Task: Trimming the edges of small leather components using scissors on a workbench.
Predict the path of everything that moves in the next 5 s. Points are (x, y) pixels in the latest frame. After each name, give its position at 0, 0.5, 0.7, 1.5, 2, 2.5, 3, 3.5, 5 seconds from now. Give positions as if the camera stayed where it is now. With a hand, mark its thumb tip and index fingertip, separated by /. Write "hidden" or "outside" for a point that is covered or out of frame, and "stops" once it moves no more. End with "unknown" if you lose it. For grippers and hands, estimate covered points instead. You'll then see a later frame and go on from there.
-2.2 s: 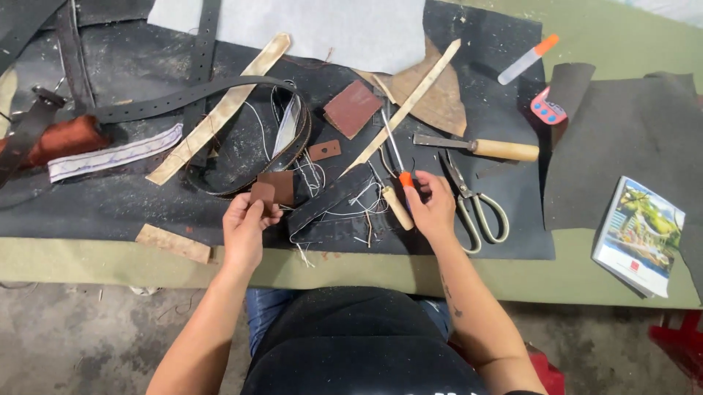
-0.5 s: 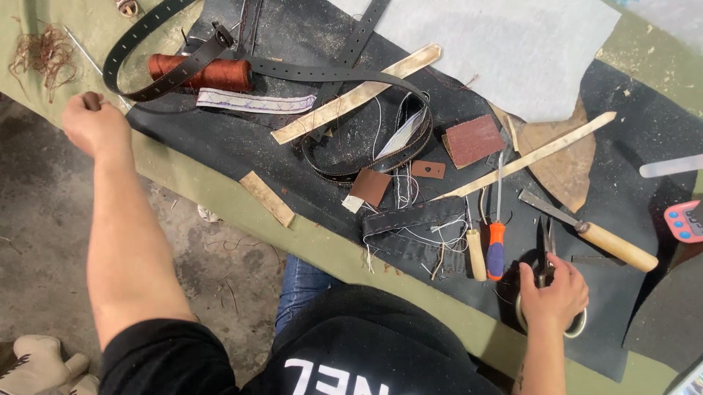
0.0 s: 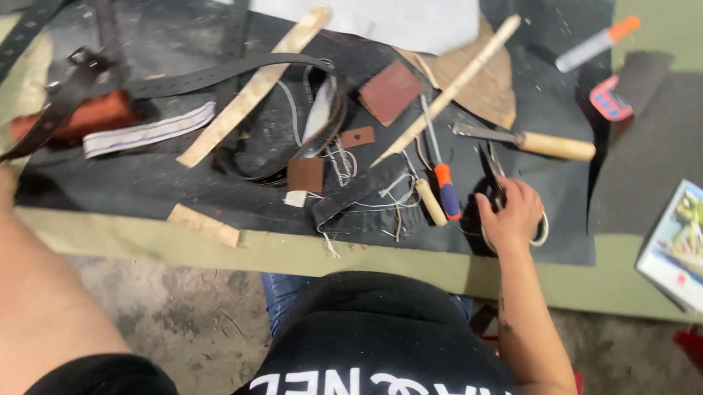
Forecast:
rounded brown leather piece: hidden hidden hidden (335, 182) (369, 179) (379, 180) (395, 181) (420, 265) (383, 207)
long thin metal needle: hidden hidden hidden (385, 207) (386, 207) (389, 202) (400, 207) hidden hidden
right hand: (477, 197)/(497, 180) (489, 187)/(503, 176) (456, 183)/(450, 172) (412, 249)/(398, 220) (415, 245)/(397, 219) (415, 240)/(401, 213) (418, 238)/(403, 212) (428, 294)/(420, 284) (388, 210)/(380, 219)

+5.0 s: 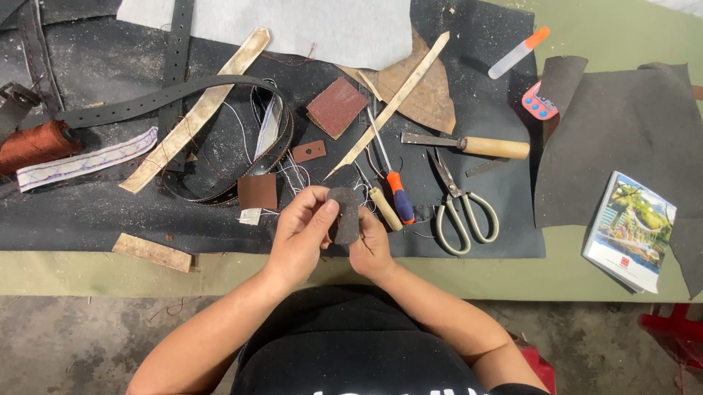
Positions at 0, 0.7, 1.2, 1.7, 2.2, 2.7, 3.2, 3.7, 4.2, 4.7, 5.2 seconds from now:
rounded brown leather piece: (344, 215) (370, 207) (371, 203) (368, 207) (364, 206) (351, 208) (345, 211) (350, 217) (364, 226) (368, 213) (363, 225)
long thin metal needle: hidden hidden hidden hidden hidden hidden (351, 194) (354, 193) (354, 193) (342, 179) (341, 179)
left hand: (331, 202)/(340, 207) (364, 201)/(362, 228) (362, 197)/(363, 222) (360, 202)/(365, 223) (350, 201)/(354, 222) (343, 200)/(343, 220) (339, 204)/(341, 222) (338, 197)/(342, 214) (332, 205)/(343, 181) (349, 224)/(352, 226) (343, 222)/(343, 212)
right hand: (351, 219)/(345, 227) (379, 213)/(367, 236) (380, 214)/(366, 235) (378, 213)/(363, 233) (373, 213)/(358, 231) (362, 207)/(354, 230) (358, 208)/(352, 228) (359, 231)/(354, 246) (369, 240)/(363, 256) (374, 222)/(355, 232) (368, 240)/(351, 250)

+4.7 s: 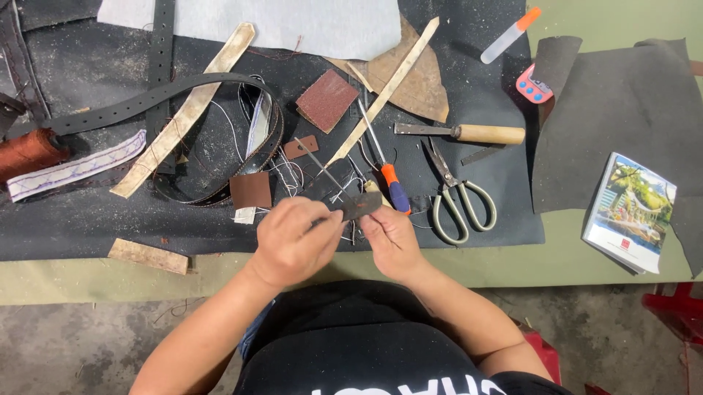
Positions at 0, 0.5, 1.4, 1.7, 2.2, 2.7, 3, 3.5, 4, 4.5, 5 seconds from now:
rounded brown leather piece: (360, 205) (355, 217) (120, 100) (273, 137) (304, 158) (291, 179) (304, 186) (332, 198) (340, 201) (355, 204) (379, 252)
long thin metal needle: (324, 171) (322, 172) (348, 206) (355, 216) (382, 189) (402, 170) (414, 191) stops
thin tan leather lace: hidden hidden (352, 225) (352, 225) (352, 225) (352, 225) (353, 221) (355, 211) (349, 204) hidden hidden
left hand: (339, 217)/(343, 219) (333, 216)/(333, 205) (77, 88)/(79, 125) (253, 148)/(262, 149) (293, 159)/(298, 166) (290, 176)/(282, 176) (305, 182)/(300, 175) (335, 197)/(337, 186) (337, 202)/(340, 194) (348, 215)/(351, 205) (374, 289)/(379, 254)
right hand: (366, 214)/(348, 225) (361, 233)/(344, 243) (355, 256)/(350, 267) (387, 244)/(369, 243) (407, 224)/(395, 216) (406, 200)/(408, 200) (350, 231)/(351, 229) (358, 213)/(357, 210) (354, 202)/(355, 208) (363, 205)/(362, 212) (371, 253)/(381, 239)

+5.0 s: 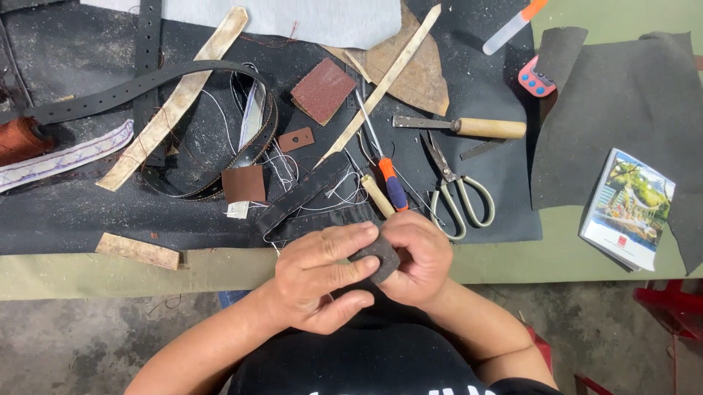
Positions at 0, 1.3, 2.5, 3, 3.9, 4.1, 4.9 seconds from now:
rounded brown leather piece: (376, 258) (355, 196) (356, 207) (360, 207) (358, 207) (358, 204) (357, 192)
left hand: (370, 297)/(376, 261) (351, 207)/(356, 206) (354, 209)/(359, 204) (359, 210)/(363, 205) (352, 211)/(360, 207) (344, 207)/(353, 201) (354, 210)/(362, 206)
right hand: (368, 260)/(378, 244) (364, 201)/(366, 211) (374, 208)/(367, 210) (378, 203)/(374, 214) (377, 211)/(374, 217) (376, 210)/(373, 214) (352, 223)/(358, 219)

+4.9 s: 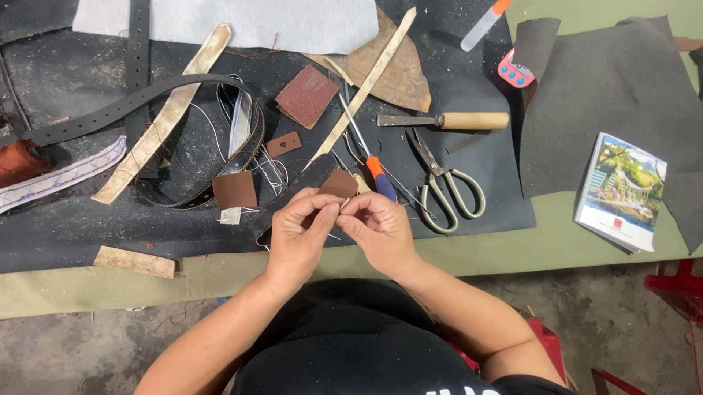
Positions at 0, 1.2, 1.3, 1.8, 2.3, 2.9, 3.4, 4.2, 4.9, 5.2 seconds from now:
rounded brown leather piece: (337, 188) (319, 168) (316, 172) (326, 181) (336, 192) (333, 198) (339, 199) (349, 199) stops
long thin metal needle: (404, 192) (404, 192) (404, 158) stops
thin tan leather lace: (344, 204) (319, 207) (318, 210) (327, 219) (341, 232) (348, 235) (351, 237) (355, 219) stops
scissors with pale loop handles: (438, 176) (446, 178) (460, 183) (416, 241) (369, 245) (371, 244) (376, 244) (415, 221) (409, 209) (411, 205)
left hand: (335, 204)/(343, 201) (322, 187)/(326, 184) (322, 192)/(324, 190) (329, 205)/(332, 204) (339, 216)/(343, 218) (347, 215)/(349, 221) (351, 218)/(351, 222) (357, 223)/(354, 224) (360, 226)/(349, 217) (353, 221)/(355, 219)
right hand: (336, 219)/(342, 215) (450, 204)/(462, 189) (449, 200)/(460, 192) (416, 303)/(393, 213) (390, 313)/(361, 255) (393, 307)/(365, 257) (396, 292)/(384, 265) (370, 241)/(377, 237) (358, 208)/(372, 200) (359, 222)/(378, 210)

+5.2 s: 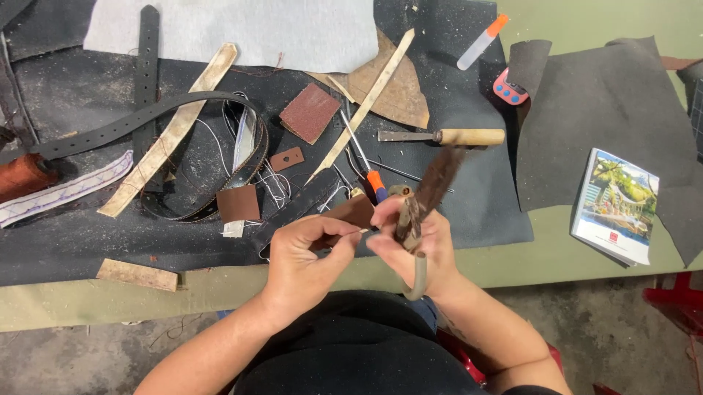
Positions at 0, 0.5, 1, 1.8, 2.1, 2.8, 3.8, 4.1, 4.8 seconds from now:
rounded brown leather piece: (350, 213) (326, 200) (327, 201) (331, 200) (330, 202) (336, 204) (340, 199) (335, 198) (334, 197)
thin tan leather lace: (362, 232) (336, 209) (343, 209) (344, 208) (344, 209) (352, 213) (351, 214) (347, 217) (354, 226)
scissors with pale loop handles: (414, 219) (362, 257) (365, 254) (365, 253) (365, 255) (369, 263) (434, 192) (437, 191) (428, 183)
left hand: (357, 235)/(358, 232) (331, 214)/(333, 224) (341, 215)/(343, 226) (342, 216)/(342, 228) (344, 216)/(342, 228) (349, 222)/(349, 232) (347, 226)/(348, 221) (345, 226)/(346, 219) (326, 219)/(339, 203)
right hand: (362, 236)/(380, 224) (380, 320)/(338, 233) (378, 311)/(335, 225) (376, 313)/(338, 216) (375, 318)/(338, 218) (385, 305)/(373, 276) (416, 212)/(422, 197) (434, 207)/(448, 189) (362, 232)/(360, 222)

